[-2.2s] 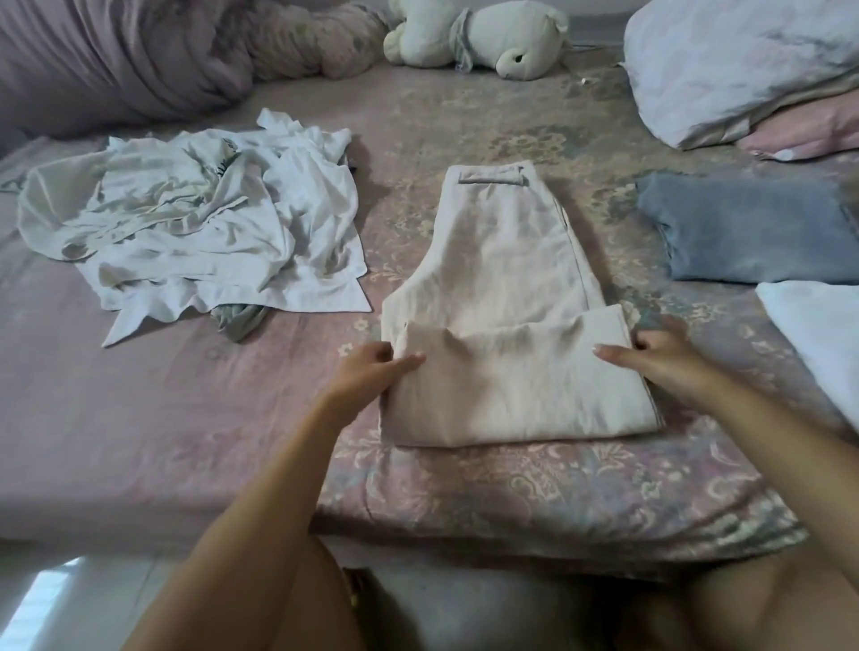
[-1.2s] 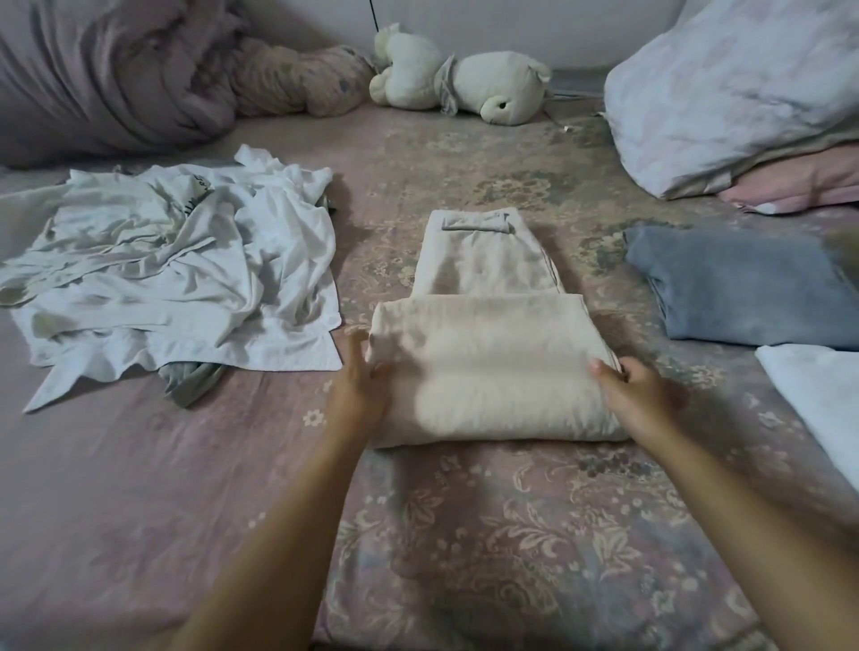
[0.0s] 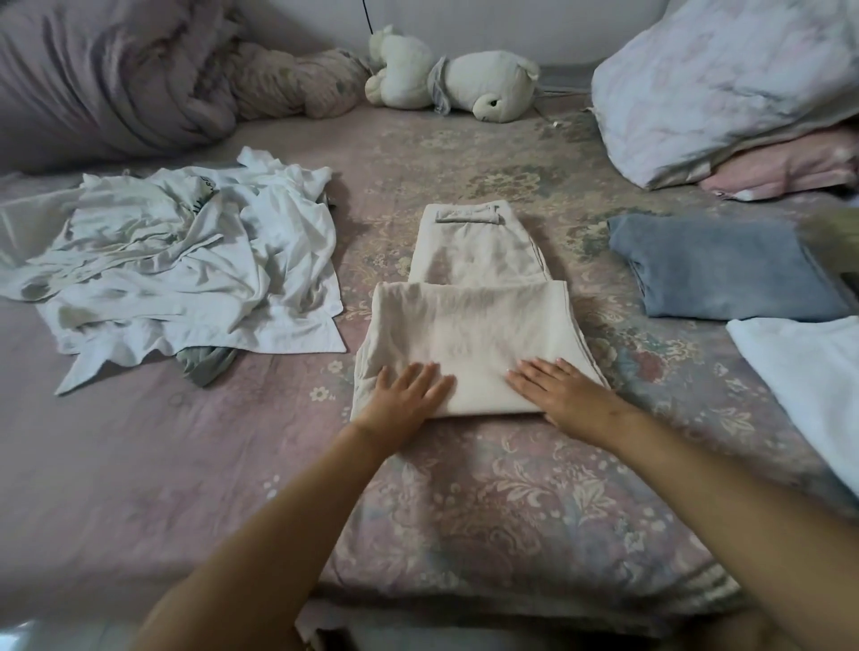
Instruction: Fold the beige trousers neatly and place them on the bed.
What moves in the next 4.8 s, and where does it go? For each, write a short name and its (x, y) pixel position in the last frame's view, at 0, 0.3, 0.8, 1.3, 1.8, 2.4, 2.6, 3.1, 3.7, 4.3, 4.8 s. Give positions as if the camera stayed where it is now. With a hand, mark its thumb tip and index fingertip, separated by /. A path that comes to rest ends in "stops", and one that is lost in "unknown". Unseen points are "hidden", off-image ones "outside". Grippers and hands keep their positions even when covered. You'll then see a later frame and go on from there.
beige trousers: (476, 325) (479, 411) (481, 429) (482, 433) (482, 412) (478, 417) (480, 414) (494, 504) (468, 383) (468, 397) (466, 394)
left hand: (416, 413)/(431, 387) (415, 569)/(443, 505) (389, 390)/(370, 406) (383, 392)/(369, 375) (380, 366)/(364, 354) (434, 579)/(458, 478) (391, 559)/(408, 490) (336, 543)/(361, 525) (348, 345)/(356, 361) (356, 421)/(354, 457) (375, 454)/(383, 469)
right hand: (557, 424)/(516, 371) (574, 547)/(533, 481) (562, 372)/(580, 391) (543, 388)/(553, 363) (555, 346)/(570, 337) (554, 569)/(533, 484) (628, 545)/(578, 467) (680, 487)/(655, 487) (557, 334)/(550, 338) (600, 399)/(607, 412) (604, 413)/(595, 414)

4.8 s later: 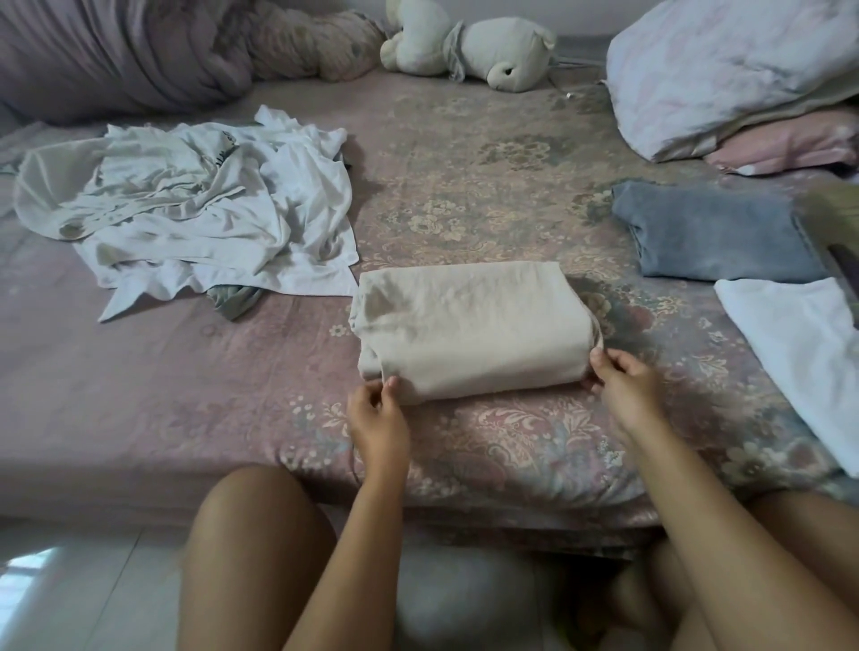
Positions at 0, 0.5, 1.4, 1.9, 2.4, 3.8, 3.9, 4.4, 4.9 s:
beige trousers: (472, 330) (472, 334) (470, 329) (462, 326) (435, 318) (449, 322) (450, 323) (459, 321) (461, 321)
left hand: (390, 378)/(396, 392) (397, 364)/(390, 397) (372, 314)/(367, 328) (363, 319)/(359, 316) (374, 309)/(356, 313) (394, 294)/(381, 301) (389, 275)/(381, 292) (390, 283)/(389, 290) (391, 272)/(366, 277)
right hand: (595, 352)/(587, 353) (570, 351)/(576, 380) (458, 341)/(461, 323) (380, 315)/(398, 321) (410, 312)/(410, 298) (403, 361)/(393, 355) (402, 365)/(391, 352) (396, 360)/(388, 347) (402, 371)/(399, 349)

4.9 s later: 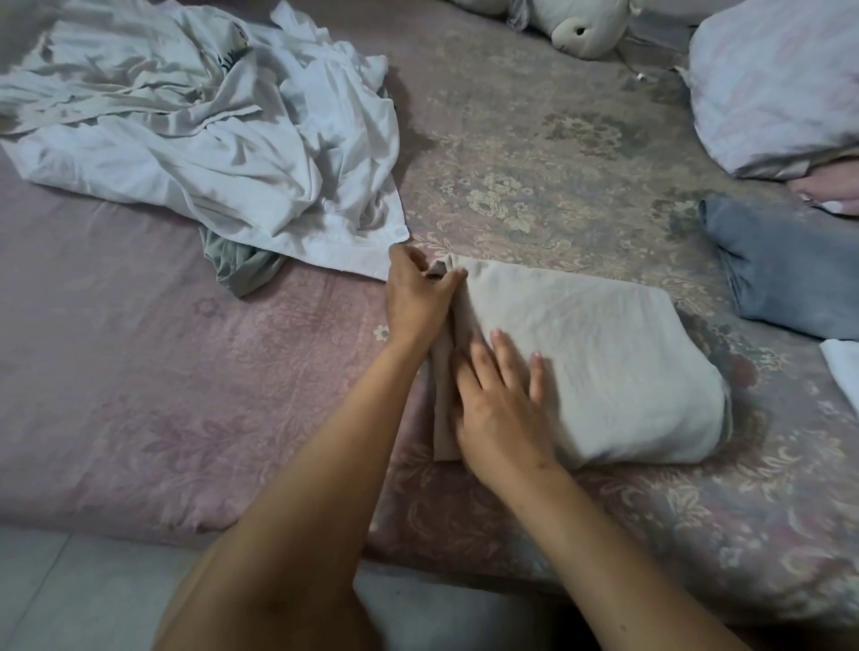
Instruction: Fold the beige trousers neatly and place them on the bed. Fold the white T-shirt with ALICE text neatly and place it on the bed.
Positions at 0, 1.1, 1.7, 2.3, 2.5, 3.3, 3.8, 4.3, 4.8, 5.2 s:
beige trousers: (582, 365) (576, 365) (565, 354) outside outside (849, 262) (844, 270) stops
white ALICE T-shirt: (121, 71) (121, 71) (121, 71) (121, 71) (121, 71) (121, 71) (121, 71) (121, 71) (121, 71) (138, 77)
left hand: (463, 267)/(428, 266) (566, 434)/(551, 363) (483, 439)/(543, 395) (750, 195)/(837, 169) outside outside/(855, 246) (651, 291)/(635, 261) (270, 315)/(250, 293) (81, 225)/(39, 187) (96, 241)/(64, 220)
right hand: (469, 403)/(462, 370) (593, 485)/(592, 400) (654, 460)/(629, 410) outside outside (853, 282)/(856, 253) (773, 290)/(742, 291) (379, 282)/(378, 280) (162, 116)/(146, 82) (115, 82)/(122, 84)

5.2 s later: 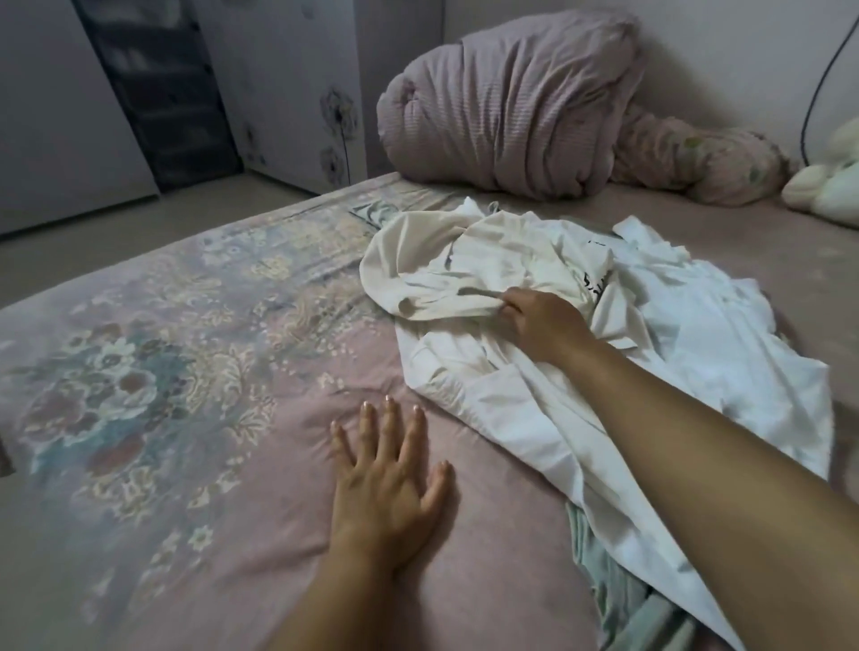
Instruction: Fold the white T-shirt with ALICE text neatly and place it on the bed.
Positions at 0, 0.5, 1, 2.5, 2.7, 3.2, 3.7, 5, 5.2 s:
white ALICE T-shirt: (483, 268) (583, 400) outside outside outside outside outside hidden hidden
left hand: (443, 467)/(414, 421) (551, 608)/(528, 521) unknown
right hand: (510, 306)/(509, 304) outside unknown

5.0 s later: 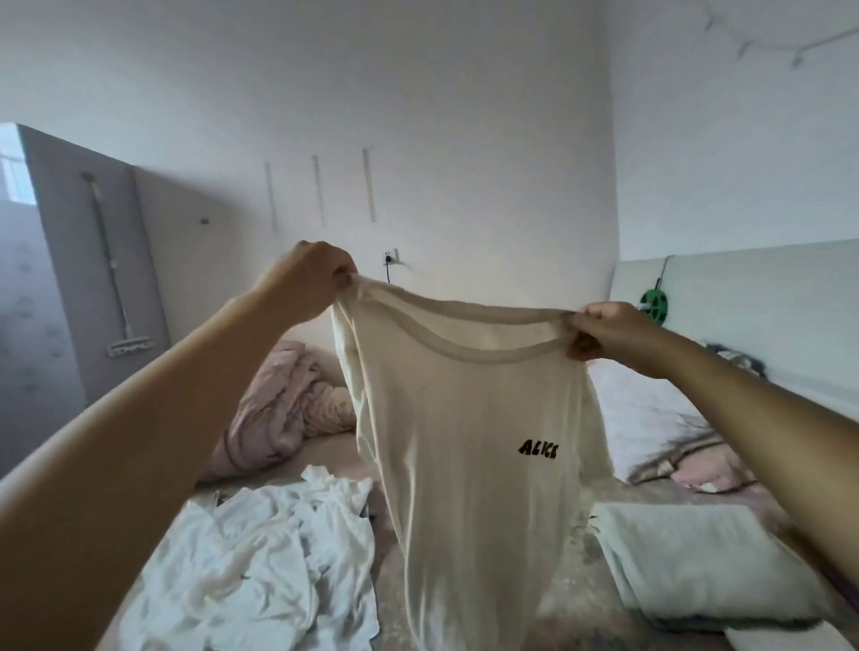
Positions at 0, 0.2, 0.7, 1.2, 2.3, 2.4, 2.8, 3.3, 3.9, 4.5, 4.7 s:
white ALICE T-shirt: (476, 470) (486, 451) (522, 469) (456, 494) (480, 484) (474, 505) (453, 473) (452, 493) (453, 532) (462, 596) (468, 617)
left hand: (336, 267)/(350, 273) (317, 240)/(325, 248) (312, 275)/(320, 283) (289, 284)/(285, 310) (281, 300)/(267, 320) (281, 307)/(275, 328) (269, 276)/(264, 289) (261, 263)/(248, 293) (241, 232)/(214, 260) (368, 461)/(357, 472) (391, 501)/(385, 502)
right hand: (561, 320)/(565, 330) (571, 313)/(566, 299) (562, 252)/(565, 263) (531, 261)/(540, 265) (542, 252)/(565, 261) (544, 269)/(559, 281) (548, 245)/(555, 252) (555, 228)/(571, 244) (581, 207)/(598, 226) (507, 443)/(520, 450) (511, 481)/(518, 491)

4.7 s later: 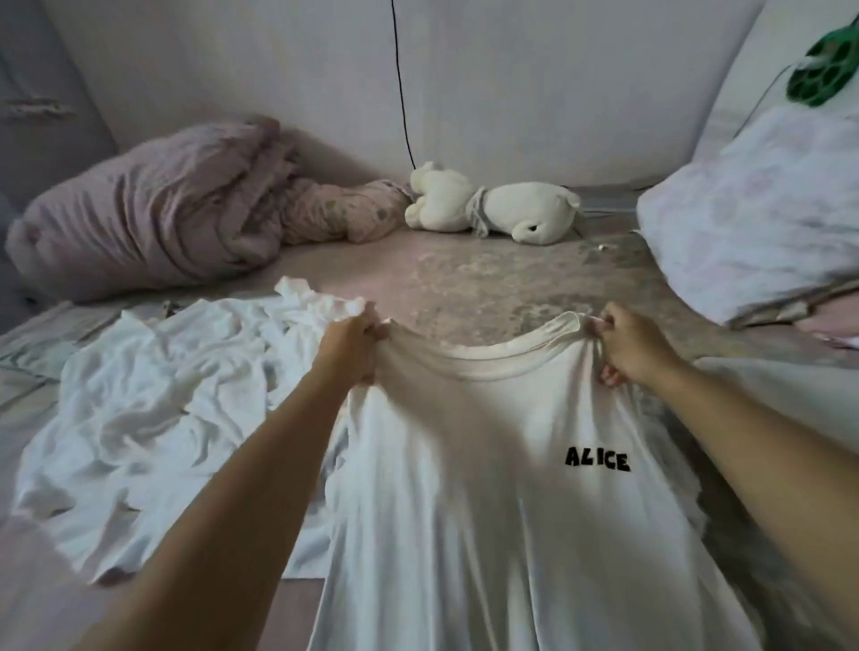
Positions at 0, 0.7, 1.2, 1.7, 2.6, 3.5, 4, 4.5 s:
white ALICE T-shirt: (497, 510) (499, 511) (502, 545) outside outside outside outside outside
left hand: (382, 339)/(373, 339) (403, 372)/(396, 368) (480, 434)/(468, 402) outside/(461, 648) outside outside outside outside
right hand: (587, 321)/(600, 338) (564, 363)/(566, 351) (499, 425)/(506, 397) outside/(587, 639) outside outside outside outside

